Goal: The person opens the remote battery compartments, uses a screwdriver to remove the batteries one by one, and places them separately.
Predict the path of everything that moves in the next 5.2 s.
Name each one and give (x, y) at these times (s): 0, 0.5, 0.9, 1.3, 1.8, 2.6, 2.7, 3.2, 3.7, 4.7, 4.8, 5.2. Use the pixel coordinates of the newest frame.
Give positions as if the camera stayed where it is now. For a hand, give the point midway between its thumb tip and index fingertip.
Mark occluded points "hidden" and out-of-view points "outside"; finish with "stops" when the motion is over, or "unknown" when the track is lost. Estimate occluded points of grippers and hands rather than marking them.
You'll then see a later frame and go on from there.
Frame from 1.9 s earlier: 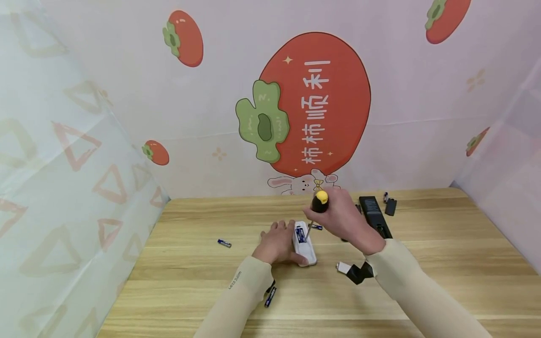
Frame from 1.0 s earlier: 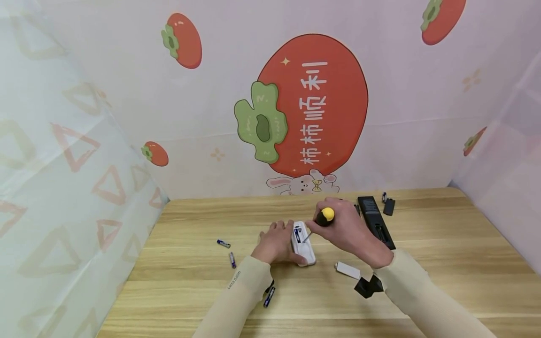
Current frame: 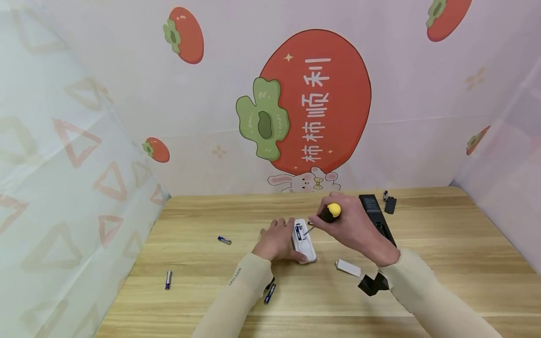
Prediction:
black and yellow screwdriver: (328, 214) (331, 210) (331, 206) (331, 204) (328, 201) (322, 204) (322, 204) (321, 207) (320, 208) (327, 204) stops
blue and silver battery: (168, 280) (150, 285) (141, 288) (138, 289) (143, 288) (149, 285) stops
right hand: (311, 222) (313, 218) (314, 213) (313, 211) (310, 208) (306, 209) (306, 210) (304, 212) (303, 214) (310, 211) stops

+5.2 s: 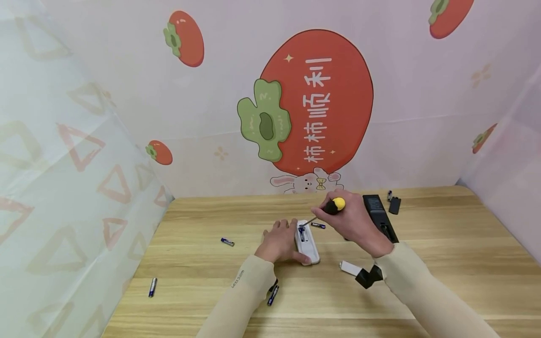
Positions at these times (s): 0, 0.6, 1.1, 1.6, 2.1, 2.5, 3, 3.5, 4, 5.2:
black and yellow screwdriver: (332, 207) (316, 201) (314, 197) (320, 205) (326, 204) (328, 202) (328, 201) (336, 199) (332, 199) (320, 203)
right hand: (313, 213) (304, 210) (302, 206) (307, 210) (312, 209) (312, 207) (312, 207) (318, 204) (316, 204) (306, 209)

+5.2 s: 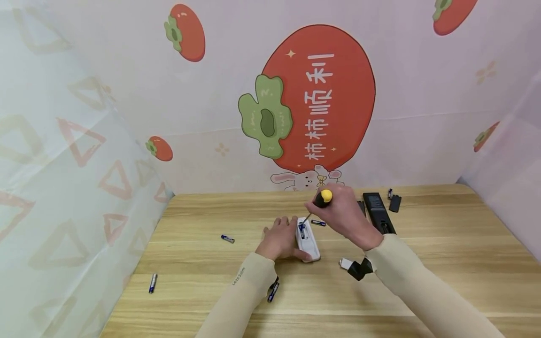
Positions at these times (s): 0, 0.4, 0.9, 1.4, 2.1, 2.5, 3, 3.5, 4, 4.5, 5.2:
black and yellow screwdriver: (321, 200) (317, 197) (329, 207) (335, 214) (334, 195) (329, 187) (324, 184) (323, 185) (323, 186) (319, 183) (306, 175)
right hand: (307, 206) (303, 204) (310, 214) (315, 218) (315, 205) (313, 195) (306, 194) (310, 193) (308, 195) (307, 192) (295, 184)

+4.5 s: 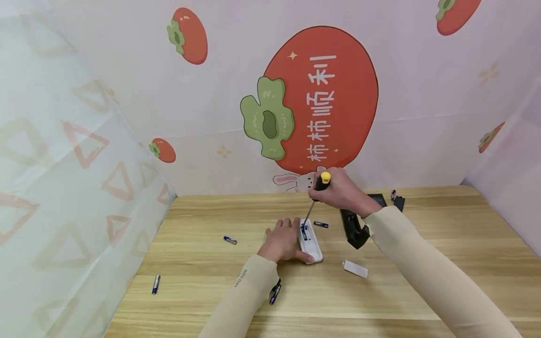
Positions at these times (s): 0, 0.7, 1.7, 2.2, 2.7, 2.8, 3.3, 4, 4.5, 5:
black and yellow screwdriver: (321, 184) (308, 176) (306, 170) (313, 168) (314, 170) (314, 170) (317, 174) (338, 181) (365, 179) (399, 175)
blue and silver battery: (304, 233) (304, 232) (304, 232) (334, 234) (363, 250) stops
blue and silver battery: (321, 224) (321, 224) (321, 224) (323, 218) (334, 209) stops
right hand: (309, 193) (298, 185) (296, 179) (302, 176) (302, 179) (302, 179) (305, 181) (323, 189) (348, 188) (381, 183)

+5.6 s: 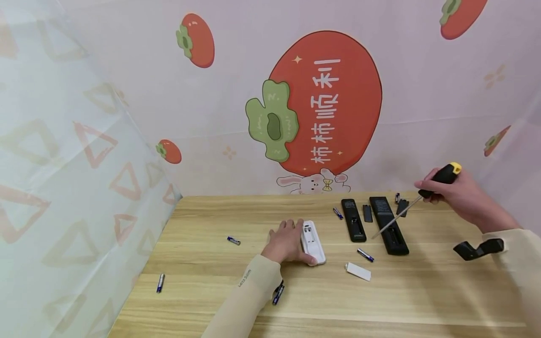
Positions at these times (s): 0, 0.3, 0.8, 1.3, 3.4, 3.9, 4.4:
black and yellow screwdriver: (437, 182) (445, 182) (457, 184) hidden hidden hidden (426, 203)
right hand: (416, 188) (429, 183) (446, 181) unknown

